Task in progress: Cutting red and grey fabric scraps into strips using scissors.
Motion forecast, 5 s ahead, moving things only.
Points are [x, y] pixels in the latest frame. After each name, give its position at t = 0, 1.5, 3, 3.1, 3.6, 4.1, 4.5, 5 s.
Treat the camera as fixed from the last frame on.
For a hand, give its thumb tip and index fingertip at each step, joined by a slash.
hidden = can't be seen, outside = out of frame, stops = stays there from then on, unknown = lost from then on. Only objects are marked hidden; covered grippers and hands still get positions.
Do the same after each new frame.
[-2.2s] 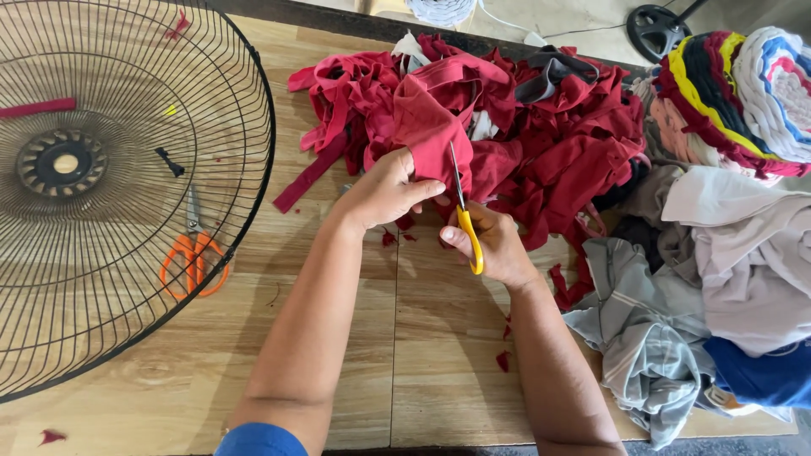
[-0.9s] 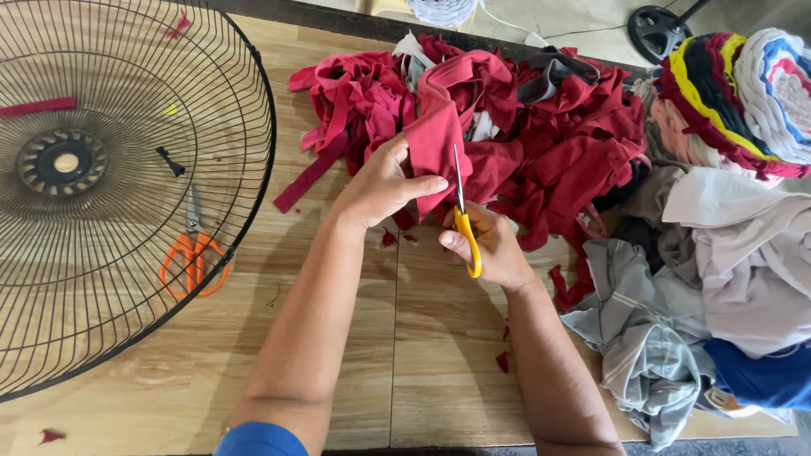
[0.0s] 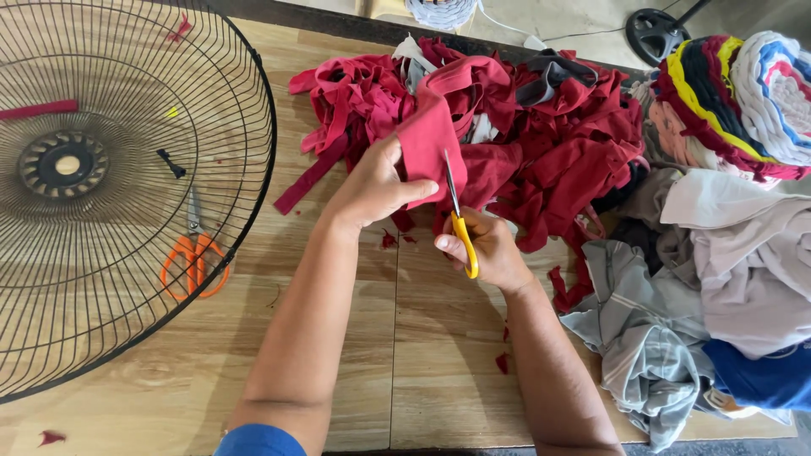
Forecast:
red fabric piece: [432, 146] [439, 144] [432, 136] [431, 135] [450, 146] [454, 145] [449, 145] [448, 149]
left hand: [436, 196]/[437, 144] [451, 187]/[444, 137] [443, 185]/[438, 150] [436, 161]/[431, 138] [464, 188]/[455, 133] [463, 200]/[457, 135] [458, 195]/[453, 129] [455, 213]/[454, 155]
right hand: [437, 242]/[446, 242] [434, 231]/[438, 237] [430, 230]/[440, 237] [428, 234]/[437, 241] [440, 222]/[448, 232] stops

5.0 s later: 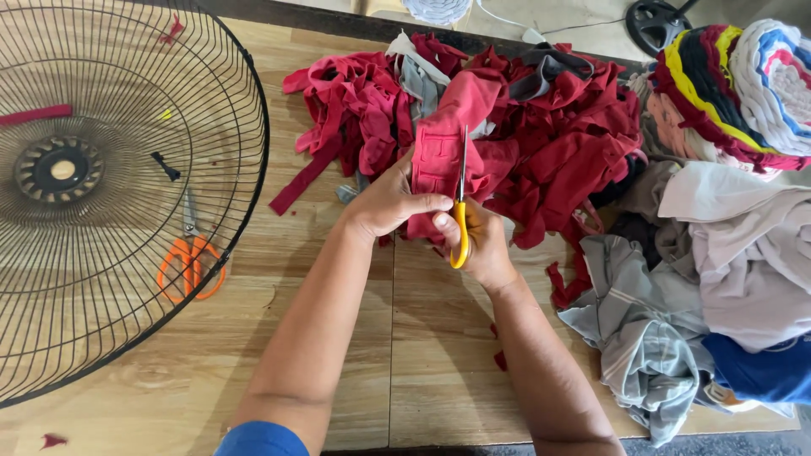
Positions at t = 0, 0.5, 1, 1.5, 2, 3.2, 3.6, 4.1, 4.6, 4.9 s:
yellow-handled scissors: [460, 201] [444, 224] [449, 216] [455, 205] [459, 205] [462, 213] [465, 210] [461, 215] [454, 220] [458, 215]
red fabric piece: [444, 147] [428, 145] [432, 148] [436, 152] [439, 153] [444, 149] [446, 152] [439, 164] [430, 145] [433, 144]
left hand: [452, 212]/[450, 153] [441, 174]/[430, 144] [456, 195]/[443, 145] [459, 204]/[452, 149] [459, 207]/[452, 150] [461, 197]/[454, 135] [461, 207]/[456, 137] [433, 137]/[434, 122] [447, 184]/[440, 140] [450, 189]/[441, 145]
right hand: [437, 216]/[447, 235] [421, 244]/[433, 251] [425, 235]/[433, 244] [430, 224]/[443, 237] [434, 220]/[445, 234] [439, 228]/[446, 239] [436, 225]/[448, 235] [435, 233]/[452, 247] [432, 244]/[443, 247] [438, 234]/[447, 242]

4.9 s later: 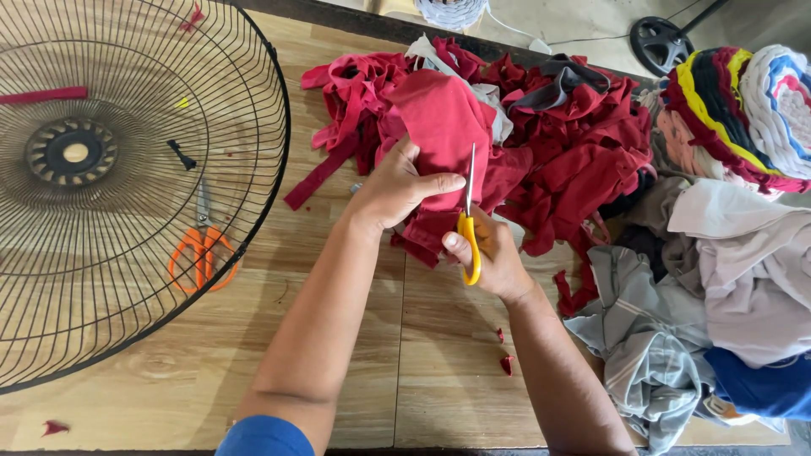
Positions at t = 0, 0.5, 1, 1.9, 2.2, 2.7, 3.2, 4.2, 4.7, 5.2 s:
yellow-handled scissors: [466, 217] [468, 214] [465, 219] [471, 208] [470, 211] [470, 209] [463, 211] [462, 200] [472, 195] [473, 195]
red fabric piece: [444, 146] [447, 149] [445, 148] [452, 157] [448, 154] [448, 161] [446, 165] [447, 168] [456, 170] [457, 171]
left hand: [459, 191]/[452, 147] [462, 200]/[456, 148] [458, 179]/[449, 142] [464, 202]/[459, 148] [464, 169]/[456, 129] [466, 189]/[459, 97] [446, 149]/[441, 88] [470, 141]/[452, 143] [447, 162]/[461, 133] [445, 133]/[425, 138]
right hand: [446, 236]/[454, 243] [445, 235]/[458, 247] [442, 240]/[452, 246] [452, 226]/[463, 238] [447, 230]/[454, 239] [443, 234]/[455, 233] [437, 236]/[446, 234] [439, 216]/[447, 232] [451, 209]/[449, 233] [449, 207]/[453, 233]

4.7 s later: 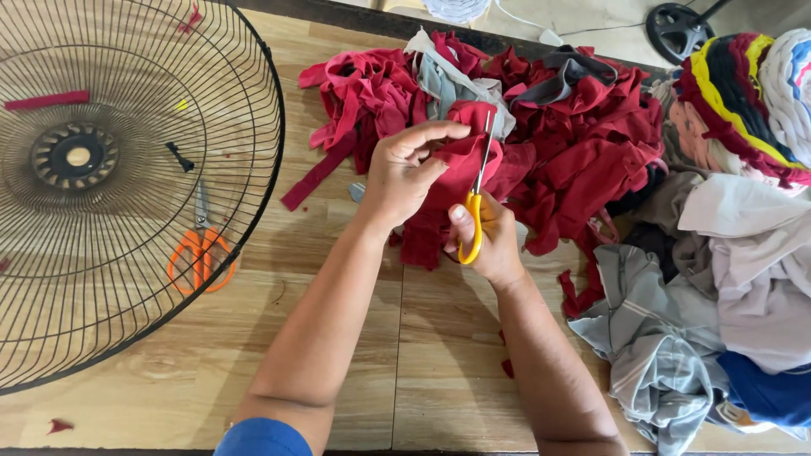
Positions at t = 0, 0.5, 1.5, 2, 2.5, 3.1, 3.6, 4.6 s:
yellow-handled scissors: [475, 194] [476, 193] [474, 194] [482, 230] [488, 223] [490, 226] [491, 222] [488, 217]
red fabric piece: [459, 168] [460, 169] [450, 164] [427, 185] [428, 183] [422, 184] [427, 178] [438, 180]
left hand: [450, 161]/[464, 131] [448, 131]/[428, 136] [451, 175]/[458, 120] [419, 206]/[459, 158] [427, 197]/[448, 153] [434, 189]/[447, 148] [440, 181]/[455, 135] [452, 186]/[468, 136]
right hand: [454, 207]/[453, 232] [452, 205]/[456, 232] [462, 203]/[447, 220] [475, 270]/[466, 240] [474, 266]/[468, 229] [477, 268]/[475, 233] [477, 263]/[475, 237] [472, 258]/[474, 235]

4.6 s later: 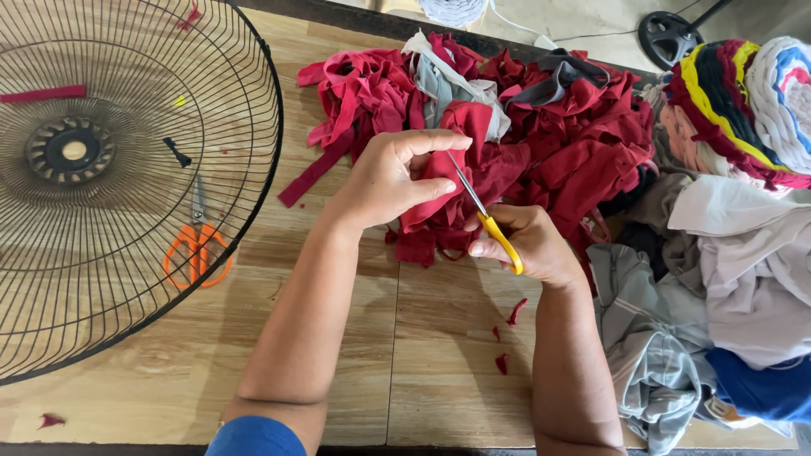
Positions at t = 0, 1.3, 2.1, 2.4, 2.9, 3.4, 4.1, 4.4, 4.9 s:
yellow-handled scissors: [485, 215] [478, 211] [540, 173] [571, 177] [558, 198] [557, 189] [590, 189] [577, 187] [474, 224]
red fabric piece: [436, 177] [438, 182] [472, 186] [485, 180] [488, 187] [474, 186] [492, 187] [486, 190] [438, 201]
left hand: [450, 184]/[466, 134] [459, 202]/[470, 137] [492, 172]/[482, 164] [486, 172]/[477, 160] [504, 173]/[506, 166] [471, 170]/[473, 157] [500, 199]/[499, 170] [488, 194]/[491, 176] [451, 189]/[441, 82]
right hand: [469, 256]/[471, 234] [463, 244]/[469, 239] [486, 185]/[504, 167] [504, 172]/[543, 158] [494, 184]/[554, 157] [491, 182]/[545, 143] [526, 180]/[556, 155] [512, 181]/[540, 153] [465, 278]/[457, 234]

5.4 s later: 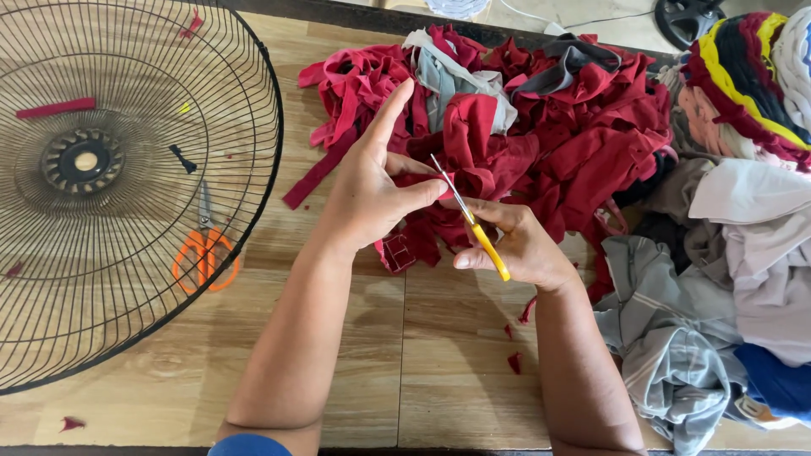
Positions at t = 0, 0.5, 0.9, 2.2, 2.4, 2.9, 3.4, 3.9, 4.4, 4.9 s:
yellow-handled scissors: [471, 222] [473, 223] [473, 225] [465, 221] [463, 223] [464, 226] [494, 193] [567, 169] [576, 168] [559, 184]
red fabric piece: [432, 205] [426, 205] [430, 204] [419, 215] [420, 220] [415, 221] [424, 211] [480, 202] stops
left hand: [441, 198]/[405, 82] [432, 195]/[397, 74] [439, 198]/[403, 77] [417, 203]/[399, 81] [425, 212]/[414, 90] [416, 216]/[406, 97] [428, 201]/[420, 100] [480, 205]/[481, 175] [487, 203]/[487, 182] [481, 194]/[488, 181]
right hand: [454, 272]/[446, 203] [458, 268]/[450, 211] [455, 277]/[450, 207] [452, 255]/[463, 207] [448, 266]/[452, 203] [456, 264]/[462, 216] [460, 227]/[468, 195] [498, 194]/[523, 154] [501, 192]/[533, 149] [494, 207]/[533, 142]

